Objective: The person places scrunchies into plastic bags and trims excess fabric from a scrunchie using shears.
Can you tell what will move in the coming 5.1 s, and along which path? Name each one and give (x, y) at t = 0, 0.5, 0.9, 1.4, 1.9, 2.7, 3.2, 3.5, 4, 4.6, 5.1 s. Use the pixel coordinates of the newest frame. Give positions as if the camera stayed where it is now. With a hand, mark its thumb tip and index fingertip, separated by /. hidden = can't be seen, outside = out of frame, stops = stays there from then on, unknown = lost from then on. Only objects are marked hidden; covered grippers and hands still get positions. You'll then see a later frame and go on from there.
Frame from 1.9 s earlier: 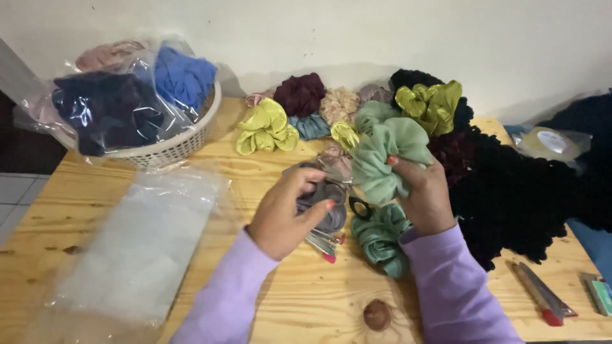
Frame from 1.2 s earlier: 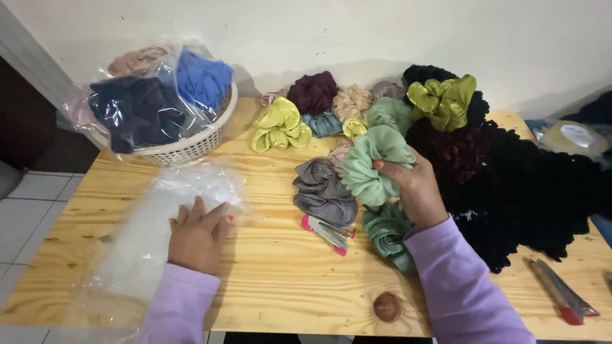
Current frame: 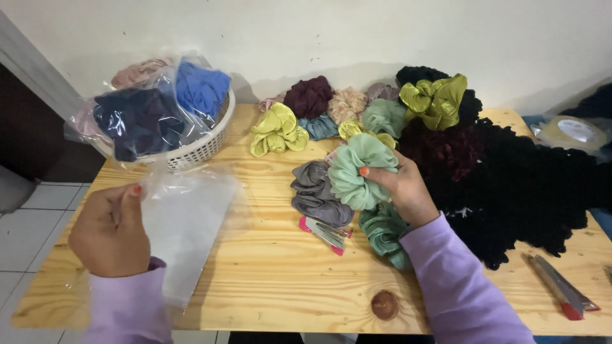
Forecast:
mint green scrunchie: (361, 172) (365, 190) (345, 195) (340, 190) (387, 162) (388, 160) (398, 190) (389, 186) (387, 198) (359, 218) (357, 229)
clear plastic bag: (143, 225) (198, 184) (309, 160) (326, 156) (320, 166) (317, 171) (320, 166) (325, 162) (319, 160) (320, 163) (333, 165)
left hand: (131, 187)/(134, 188) (193, 180)/(180, 184) (282, 150)/(272, 155) (304, 150)/(292, 149) (309, 164)/(311, 161) (306, 177)/(308, 169) (301, 173)/(300, 167) (309, 180)/(310, 174) (303, 173)/(291, 169) (321, 186)/(319, 175) (323, 196)/(345, 177)
right hand: (361, 171)/(363, 148) (367, 193)/(366, 171) (345, 203)/(341, 171) (336, 191)/(335, 169) (380, 166)/(390, 127) (374, 164)/(389, 143) (390, 200)/(385, 169) (389, 187)/(387, 172) (401, 205)/(379, 182) (349, 226)/(328, 183) (344, 234)/(321, 192)

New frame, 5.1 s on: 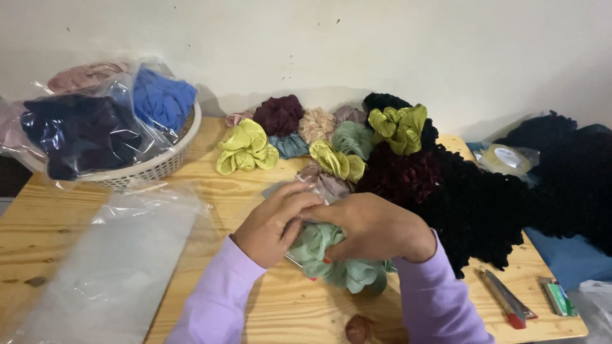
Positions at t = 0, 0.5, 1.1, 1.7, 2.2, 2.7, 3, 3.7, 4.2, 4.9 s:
mint green scrunchie: (335, 254) (366, 167) (320, 188) (312, 208) (318, 194) (325, 248) (311, 213) (306, 232) (299, 228) (284, 223)
clear plastic bag: (314, 189) (310, 195) (287, 206) (307, 220) (315, 226) (325, 252) (309, 222) (307, 231) (302, 231) (286, 215)
left hand: (297, 219)/(321, 199) (290, 208)/(293, 196) (292, 206)/(275, 154) (302, 220)/(289, 164) (301, 194)/(296, 178) (323, 223)/(325, 202) (290, 196)/(289, 185) (293, 191)/(298, 181) (301, 212)/(287, 175) (278, 214)/(264, 169)
right hand: (322, 260)/(297, 215) (362, 175)/(375, 140) (311, 199)/(312, 158) (308, 216)/(306, 199) (348, 193)/(324, 163) (343, 224)/(320, 223) (349, 237)/(317, 173) (337, 230)/(327, 223) (337, 237)/(315, 197) (340, 185)/(344, 141)

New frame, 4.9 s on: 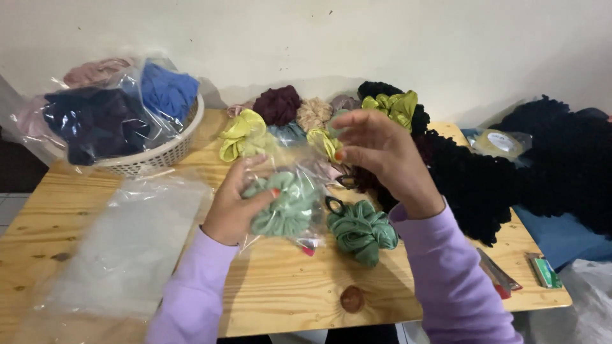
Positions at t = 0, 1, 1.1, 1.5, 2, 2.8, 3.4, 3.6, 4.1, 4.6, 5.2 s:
mint green scrunchie: (283, 202) (292, 184) (293, 187) (301, 157) (291, 181) (289, 183) (304, 194) (307, 191) (303, 189) (299, 194) (271, 166)
clear plastic bag: (285, 194) (290, 180) (293, 181) (312, 154) (303, 177) (302, 182) (317, 195) (316, 195) (311, 191) (307, 190) (282, 163)
left hand: (277, 193)/(264, 152) (297, 183)/(282, 177) (290, 181)/(279, 181) (266, 165)/(270, 152) (285, 193)/(275, 171) (281, 189)/(273, 167) (297, 203)/(287, 171) (293, 198)/(285, 172) (299, 210)/(289, 168) (297, 194)/(288, 177) (266, 167)/(257, 161)
right hand: (331, 162)/(335, 122) (307, 186)/(309, 157) (303, 194)/(305, 165) (319, 166)/(325, 158) (358, 157)/(352, 148) (355, 175)/(338, 171) (320, 204)/(316, 176) (322, 191)/(321, 173) (312, 188)/(317, 171) (316, 180)/(321, 158) (352, 149)/(359, 130)

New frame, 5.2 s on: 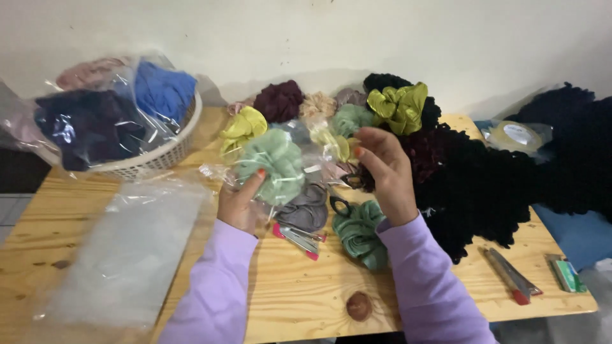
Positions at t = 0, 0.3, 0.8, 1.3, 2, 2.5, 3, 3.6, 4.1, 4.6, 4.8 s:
mint green scrunchie: (271, 167) (288, 166) (299, 195) (298, 188) (306, 211) (302, 216) (285, 188) (291, 185) (301, 203) (302, 195) (297, 202)
clear plastic bag: (282, 164) (298, 161) (300, 181) (302, 174) (307, 197) (308, 200) (282, 171) (292, 171) (304, 192) (302, 179) (296, 186)
left hand: (264, 169)/(256, 162) (283, 184)/(276, 165) (289, 202)/(286, 180) (299, 219)/(286, 176) (298, 219)/(294, 180) (294, 214)/(290, 187) (276, 190)/(263, 168) (283, 196)/(268, 166) (277, 177)/(290, 174) (276, 144)/(292, 150) (267, 154)/(280, 157)
right hand: (356, 148)/(363, 127) (304, 193)/(321, 144) (315, 202)/(317, 150) (312, 200)/(316, 164) (327, 176)/(338, 169) (352, 173)/(346, 140) (345, 170)/(350, 138) (309, 195)/(310, 173) (319, 182)/(319, 170) (332, 156)/(335, 151) (331, 156)/(332, 146)

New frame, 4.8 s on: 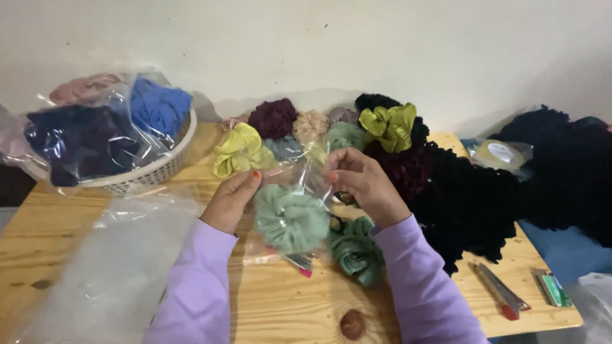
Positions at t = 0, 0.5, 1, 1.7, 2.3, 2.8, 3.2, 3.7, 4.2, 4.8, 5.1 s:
mint green scrunchie: (292, 218) (285, 238) (290, 225) (291, 224) (292, 222) (294, 192) (276, 188) (286, 184) (282, 189) (287, 218) (294, 221)
clear plastic bag: (291, 203) (290, 221) (290, 210) (290, 210) (293, 209) (297, 174) (271, 170) (286, 166) (283, 176) (288, 200) (294, 206)
left hand: (262, 170)/(276, 173) (276, 182)/(296, 183) (261, 171)/(283, 172) (258, 174)/(269, 169) (264, 178)/(267, 171) (283, 214)/(278, 173) (262, 201)/(254, 157) (277, 208)/(265, 161) (279, 196)/(266, 171) (279, 186)/(272, 184) (267, 179)/(267, 182)
right hand: (325, 173)/(327, 163) (335, 182)/(336, 196) (334, 181)/(334, 154) (320, 181)/(321, 167) (329, 173)/(325, 174) (325, 154)/(323, 154) (309, 161)/(319, 128) (305, 179)/(307, 172) (283, 211)/(286, 174) (315, 172)/(315, 169) (320, 173)/(319, 166)

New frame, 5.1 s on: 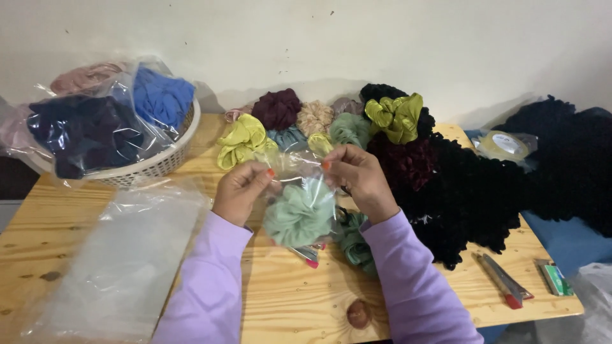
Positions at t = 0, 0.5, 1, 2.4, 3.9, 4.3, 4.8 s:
clear plastic bag: (299, 199) (298, 201) (298, 203) (297, 199) (296, 208) stops
left hand: (272, 171)/(272, 174) (265, 170)/(268, 164) (263, 166)/(270, 160) (270, 192)/(268, 153) (263, 172)/(268, 163) (258, 174)/(266, 163) (263, 173)/(261, 169)
right hand: (326, 165)/(324, 158) (324, 164)/(322, 157) (330, 160)/(329, 155) (335, 156)/(332, 153) (327, 164)/(325, 157) (334, 163)/(328, 155) (329, 164)/(325, 160)

